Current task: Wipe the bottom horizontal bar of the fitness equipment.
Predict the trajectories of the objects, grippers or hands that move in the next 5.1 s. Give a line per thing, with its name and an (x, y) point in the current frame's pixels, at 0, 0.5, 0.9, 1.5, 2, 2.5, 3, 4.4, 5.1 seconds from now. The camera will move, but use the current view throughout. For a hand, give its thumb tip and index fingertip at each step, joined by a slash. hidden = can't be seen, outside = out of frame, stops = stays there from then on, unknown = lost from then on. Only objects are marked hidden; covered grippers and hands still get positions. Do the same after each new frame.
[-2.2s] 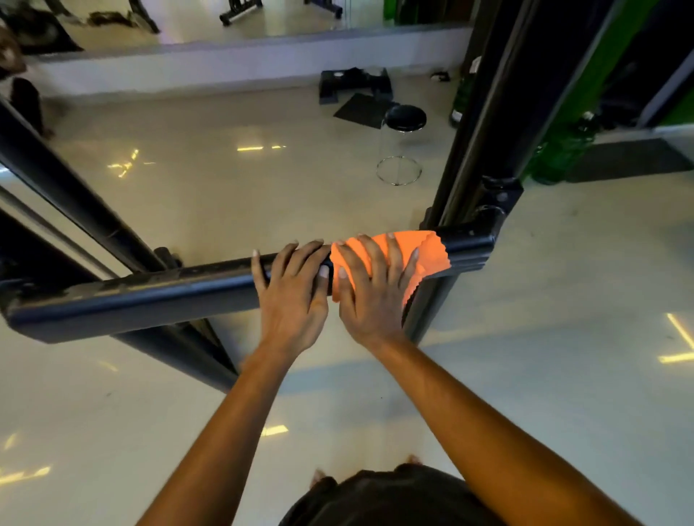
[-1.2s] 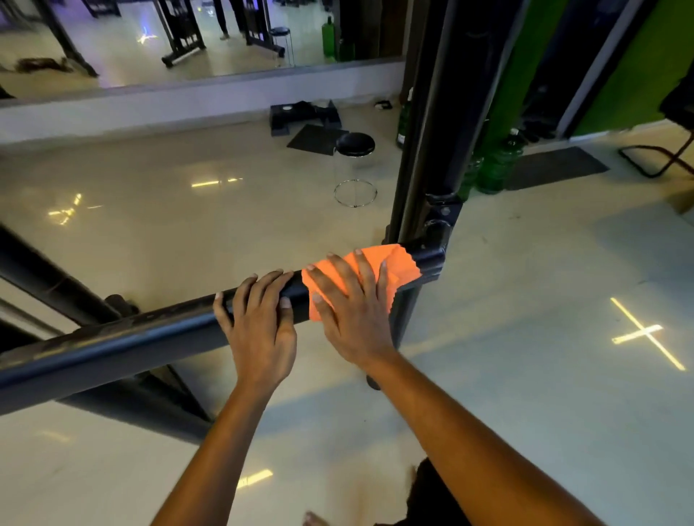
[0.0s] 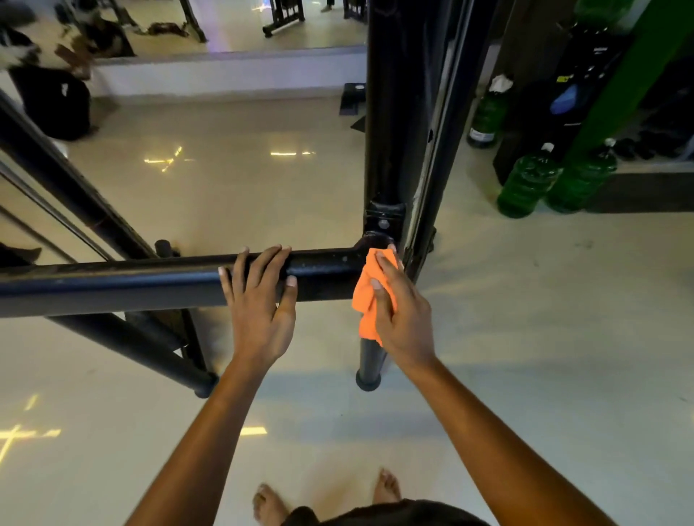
orange cleaning cloth: (375, 292) (366, 262) (346, 282) (352, 278) (369, 277) (368, 272) (386, 264) (516, 97) hidden
left hand: (286, 278)/(283, 249) (284, 279)/(282, 249) (278, 279)/(281, 249) (271, 279)/(277, 249) (274, 281)/(280, 251) (316, 268)/(327, 250) (334, 270)/(333, 247) (474, 110)/(452, 56) unknown
right hand: (379, 281)/(382, 250) (343, 281)/(353, 249) (320, 297)/(342, 260) (324, 295)/(349, 259) (357, 296)/(370, 257) (358, 273)/(387, 238) (359, 286)/(374, 244) (522, 74)/(512, 43) unknown

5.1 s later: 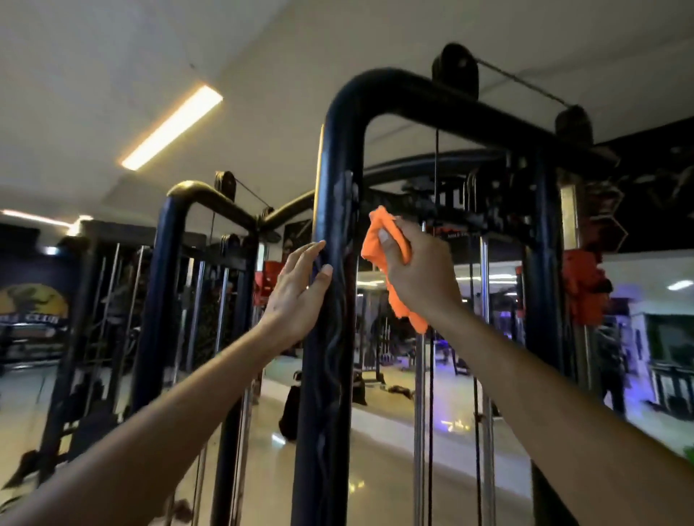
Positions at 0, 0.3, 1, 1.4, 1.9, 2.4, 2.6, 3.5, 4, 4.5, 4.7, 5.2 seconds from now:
orange cleaning cloth: (390, 260) (369, 193) (362, 197) (360, 213) (357, 224) (348, 217) (346, 202) (333, 261) (330, 284) (338, 300) (338, 270) (337, 268)
left hand: (327, 264)/(326, 239) (314, 179)/(328, 178) (299, 151)/(321, 160) (302, 153)/(321, 160) (311, 154)/(325, 162) (318, 147)/(325, 159) (310, 132)/(322, 150) (311, 168)/(324, 162) (312, 205)/(322, 195) (305, 218)/(318, 213) (308, 222)/(318, 217) (305, 248)/(314, 233)
right hand: (386, 231)/(383, 223) (357, 189)/(357, 168) (358, 184)/(353, 183) (342, 190)/(353, 160) (336, 206)/(346, 174) (332, 193)/(355, 161) (333, 174)/(353, 144) (324, 244)/(344, 206) (311, 266)/(344, 227) (321, 304)/(339, 267) (326, 248)/(348, 217) (324, 245)/(348, 217)

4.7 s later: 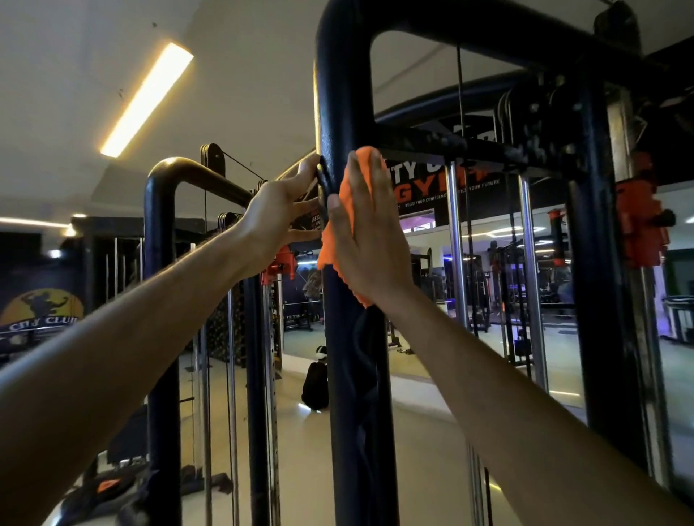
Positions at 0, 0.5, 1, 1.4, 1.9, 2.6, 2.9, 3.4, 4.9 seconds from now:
orange cleaning cloth: (356, 223) (354, 221) (359, 300) (364, 402) (369, 457) (365, 421) outside outside outside
left hand: (310, 163)/(322, 158) (311, 198)/(320, 180) (316, 242)/(320, 218) (320, 284)/(322, 256) (321, 323)/(322, 292) (342, 380)/(332, 344) (349, 427)/(335, 389) (349, 479)/(331, 436) outside
right hand: (337, 196)/(361, 152) (335, 193)/(360, 153) (335, 277)/(359, 229) (343, 383)/(366, 330) (349, 457)/(371, 401) (348, 404)/(372, 357) outside/(382, 519) outside outside

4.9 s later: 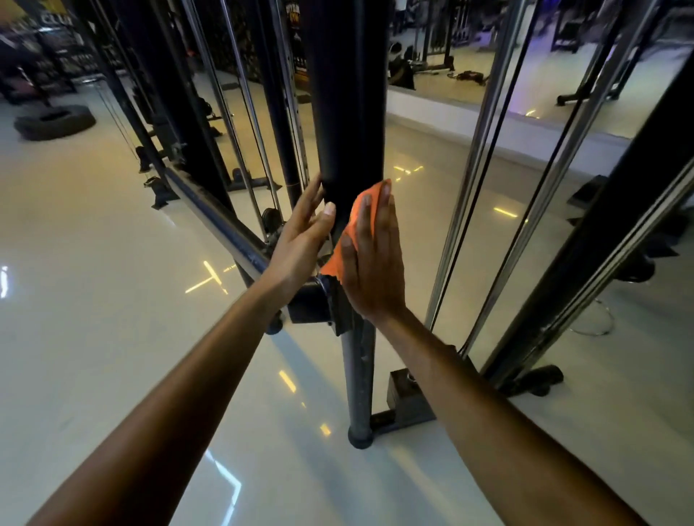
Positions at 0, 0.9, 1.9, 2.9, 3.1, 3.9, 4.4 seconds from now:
orange cleaning cloth: (358, 233) (366, 307) (364, 350) (361, 380) (360, 378) (360, 384) (361, 388)
left hand: (333, 207)/(319, 171) (344, 283)/(324, 247) (337, 330)/(322, 309) (327, 352)/(338, 333) (329, 354)/(337, 334) (344, 366)/(351, 357) (347, 376)/(355, 367)
right hand: (345, 235)/(372, 195) (352, 320)/(362, 290) (353, 357)/(360, 333) (355, 374)/(364, 357) (352, 374)/(364, 358) (355, 383)/(365, 366) (353, 391)/(363, 376)

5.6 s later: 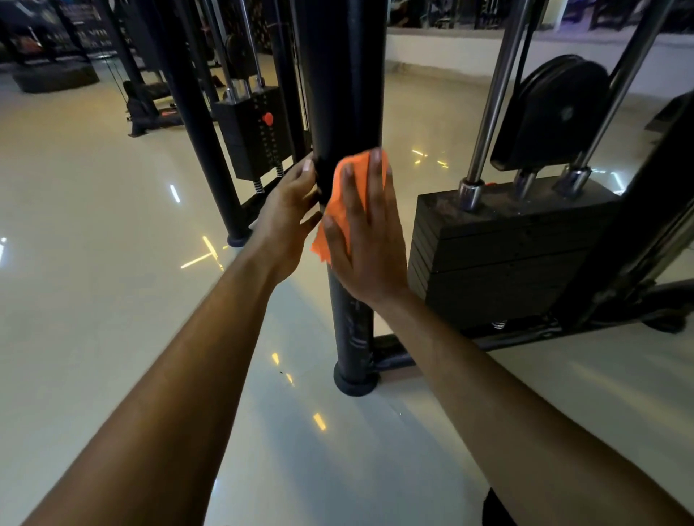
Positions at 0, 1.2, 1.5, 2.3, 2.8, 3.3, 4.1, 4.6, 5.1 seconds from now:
orange cleaning cloth: (352, 206) (358, 289) (356, 257) (360, 303) (363, 325) (359, 337) (357, 331) (366, 356) (378, 355)
left hand: (318, 172)/(328, 160) (318, 208)/(321, 191) (324, 224)/(327, 207) (329, 248)/(328, 234) (330, 274)/(329, 263) (338, 302)/(337, 290) (324, 306)/(335, 296) (336, 324)/(345, 315) (339, 332)/(346, 323)
right hand: (329, 215)/(355, 165) (337, 303)/(361, 264) (334, 262)/(363, 218) (342, 314)/(363, 277) (349, 336)/(364, 302) (343, 346)/(365, 316) (340, 341)/(353, 314) (353, 357)/(377, 328) (364, 361)/(383, 332)

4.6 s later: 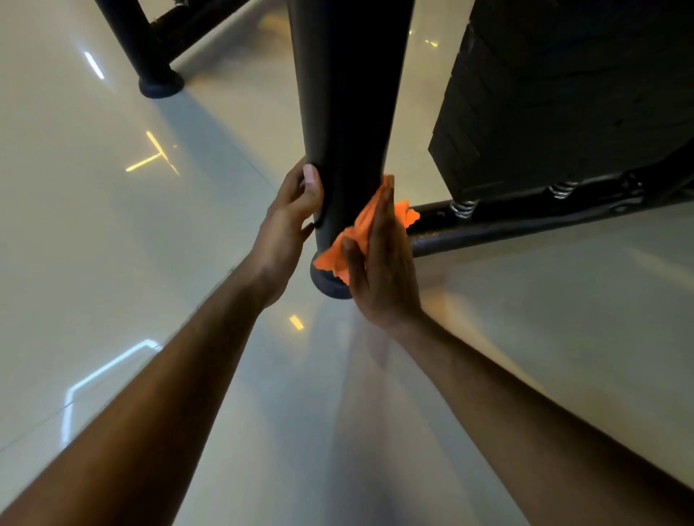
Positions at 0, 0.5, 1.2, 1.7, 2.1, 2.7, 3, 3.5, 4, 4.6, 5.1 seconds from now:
orange cleaning cloth: (367, 233) (381, 235) (389, 239) (419, 232) (422, 232) (407, 237) (418, 233) (421, 234) (445, 252) (513, 226) (523, 220)
left hand: (313, 170)/(329, 160) (318, 191)/(329, 179) (316, 193)/(325, 180) (333, 230)/(324, 209) (352, 239)/(315, 211) (350, 238)/(314, 211) (350, 240)/(315, 211) (349, 241)/(314, 214) (367, 257)/(340, 261) (458, 227)/(449, 207) (449, 224)/(442, 200)
right hand: (343, 236)/(389, 181) (358, 246)/(389, 200) (355, 267)/(390, 217) (403, 248)/(412, 205) (414, 237)/(413, 205) (360, 262)/(382, 219) (384, 261)/(397, 220) (388, 256)/(400, 217) (439, 271)/(430, 231) (480, 234)/(486, 198) (504, 224)/(505, 195)

